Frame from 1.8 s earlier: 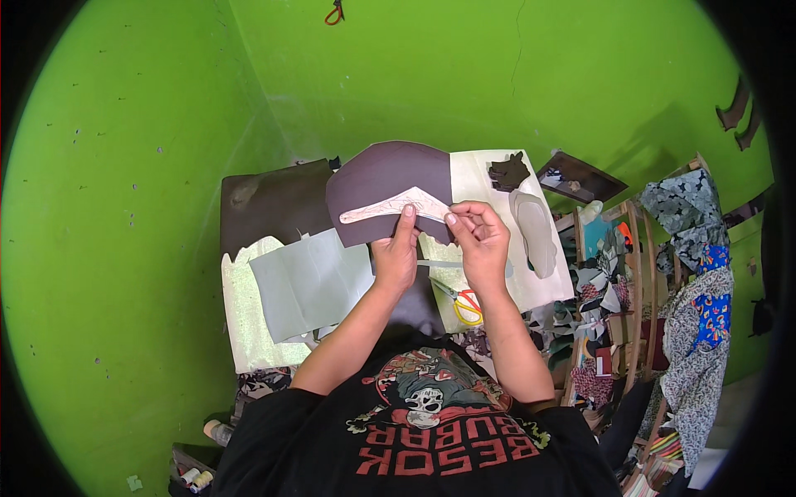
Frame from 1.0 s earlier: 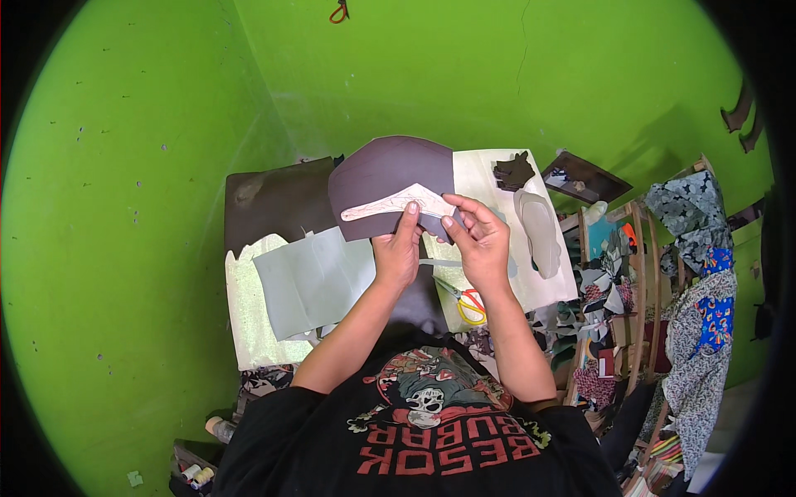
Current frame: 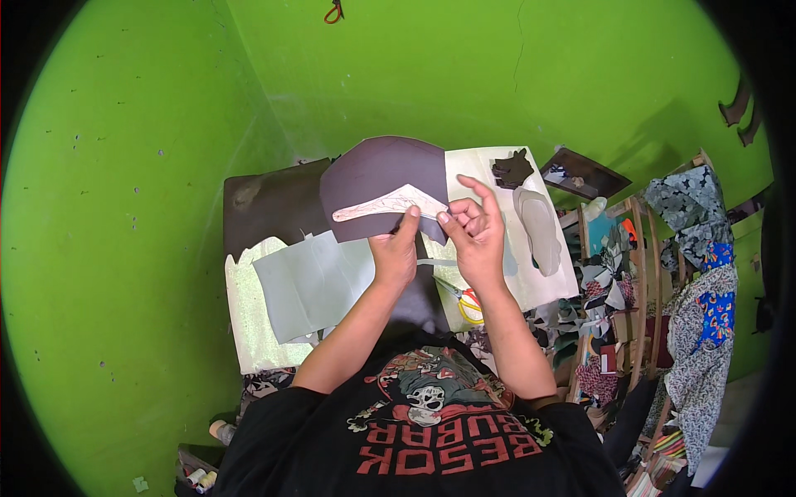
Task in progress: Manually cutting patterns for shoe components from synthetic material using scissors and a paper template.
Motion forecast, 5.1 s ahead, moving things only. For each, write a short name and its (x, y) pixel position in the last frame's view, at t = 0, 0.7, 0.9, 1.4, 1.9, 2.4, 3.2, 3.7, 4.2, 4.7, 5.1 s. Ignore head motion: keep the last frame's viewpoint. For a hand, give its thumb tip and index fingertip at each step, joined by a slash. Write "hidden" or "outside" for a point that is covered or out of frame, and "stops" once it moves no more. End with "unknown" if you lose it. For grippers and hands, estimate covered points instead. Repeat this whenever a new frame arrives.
dark purple-brown synthetic sheet: (383, 181) (376, 184) (379, 182) (375, 181) (374, 180) (375, 179) (377, 183) (377, 224) (382, 223) (381, 216) (374, 210)
boomerang-shaped paper template: (396, 201) (392, 204) (392, 202) (392, 201) (389, 201) (388, 198) (388, 200) (389, 236) (392, 235) (391, 231) (387, 224)
left hand: (417, 208)/(408, 196) (423, 210)/(416, 197) (411, 205)/(403, 191) (412, 207)/(399, 188) (406, 205)/(399, 188) (399, 201)/(394, 184) (412, 205)/(409, 197) (408, 237)/(410, 241) (411, 237)/(414, 237) (416, 233)/(414, 233) (413, 223)/(410, 220)
right hand: (444, 214)/(455, 185) (436, 222)/(438, 197) (437, 220)/(438, 197) (433, 220)/(433, 191) (429, 221)/(427, 193) (428, 221)/(429, 192) (445, 214)/(458, 203) (482, 318)/(486, 299) (483, 313)/(483, 294) (468, 315)/(470, 290) (453, 317)/(459, 301)

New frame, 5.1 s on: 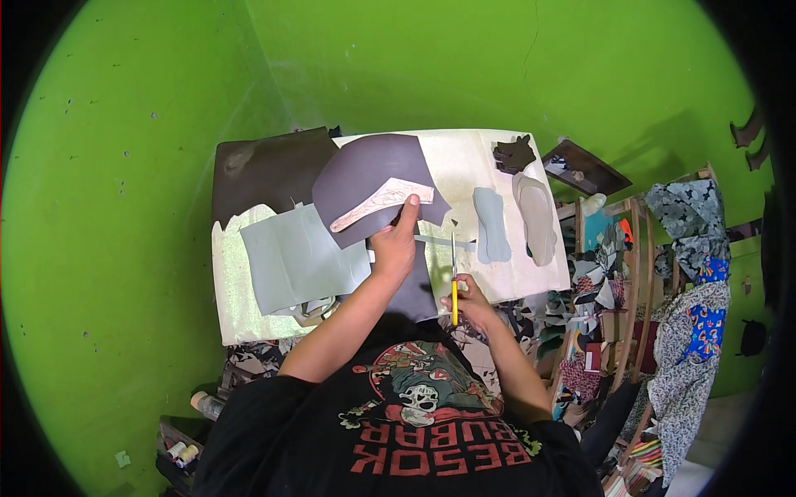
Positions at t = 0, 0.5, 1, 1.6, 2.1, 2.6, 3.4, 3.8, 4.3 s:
dark purple-brown synthetic sheet: (372, 180) (372, 170) (377, 172) (385, 171) (390, 172) (396, 176) (394, 184) stops
boomerang-shaped paper template: (384, 196) (386, 186) (392, 188) (400, 189) (407, 187) (411, 191) (412, 200) stops
scissors with yellow and red handles: (454, 278) (442, 265) (442, 246) (449, 241) (452, 239) (457, 237) (456, 237) (458, 235) (462, 231)
left hand: (412, 198)/(409, 194) (417, 182)/(414, 178) (427, 184)/(425, 186) (433, 183)/(431, 187) (445, 186)/(436, 185) (445, 192)/(443, 193) (442, 201)/(442, 205) (446, 205)/(443, 202) (446, 203)/(441, 198)
right hand: (444, 299)/(451, 283) (427, 287)/(431, 252) (429, 267)/(433, 235) (423, 257)/(444, 235) (429, 250)/(444, 235) (437, 246)/(452, 229) (438, 242)/(453, 229) (441, 244)/(458, 227) (452, 244)/(457, 223)

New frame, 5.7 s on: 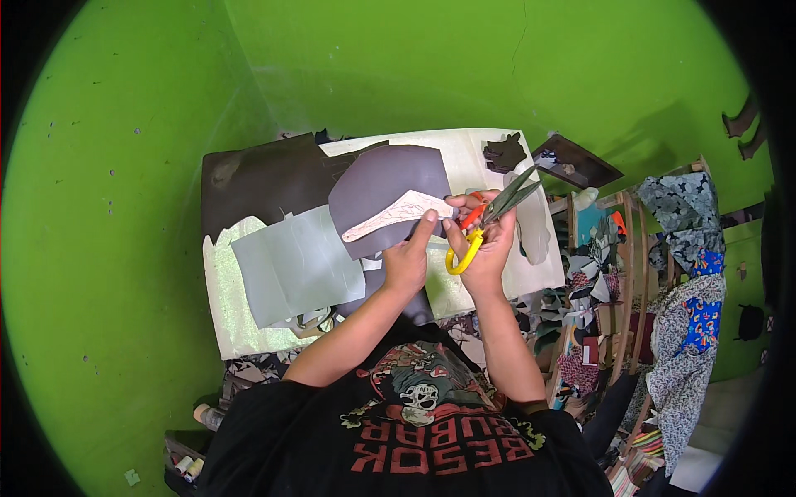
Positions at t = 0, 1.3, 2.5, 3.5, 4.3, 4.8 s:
dark purple-brown synthetic sheet: (387, 193) (380, 190) (369, 177) (376, 178) (390, 190) (389, 188)
boomerang-shaped paper template: (400, 209) (393, 209) (381, 194) (386, 195) (402, 209) (401, 206)
scissors with yellow and red handles: (481, 224) (484, 226) (446, 259) (452, 254) (498, 221) (496, 222)
left hand: (424, 214)/(417, 200) (424, 212)/(418, 200) (417, 190)/(408, 183) (423, 197)/(415, 188) (437, 214)/(429, 198) (437, 212)/(428, 195)
right hand: (444, 224)/(481, 196) (443, 225)/(481, 195) (428, 274)/(436, 249) (441, 275)/(439, 241) (459, 229)/(484, 204) (458, 226)/(482, 202)

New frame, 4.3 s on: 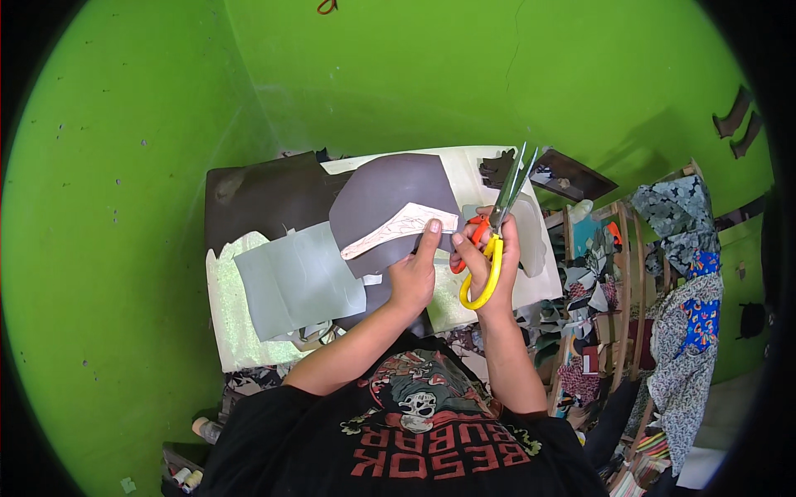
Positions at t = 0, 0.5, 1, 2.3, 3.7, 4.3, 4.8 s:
dark purple-brown synthetic sheet: (391, 204) (389, 202) (389, 201) (369, 192) stops
boomerang-shaped paper template: (402, 222) (401, 219) (400, 219) (381, 207) (383, 203) (382, 205) (370, 214)
scissors with yellow and red handles: (493, 231) (490, 232) (487, 230) (447, 263) (445, 262) (449, 265) (454, 263)
left hand: (435, 227)/(427, 212) (435, 225)/(426, 209) (436, 224)/(426, 208) (419, 205)/(416, 201) (416, 203)/(412, 199) (419, 205)/(415, 201) (398, 207)/(410, 225)
right hand: (455, 239)/(479, 215) (455, 237)/(477, 213) (455, 233)/(473, 214) (421, 277)/(441, 252) (435, 282)/(433, 252) (440, 289)/(432, 254) (435, 269)/(436, 250)

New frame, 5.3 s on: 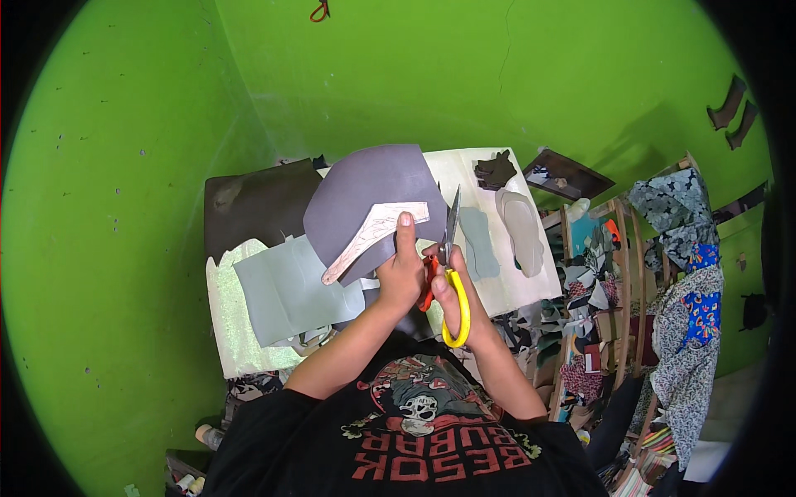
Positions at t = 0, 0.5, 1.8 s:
right hand: (430, 279)/(433, 254) (440, 293)/(433, 253) (431, 300)/(430, 266)

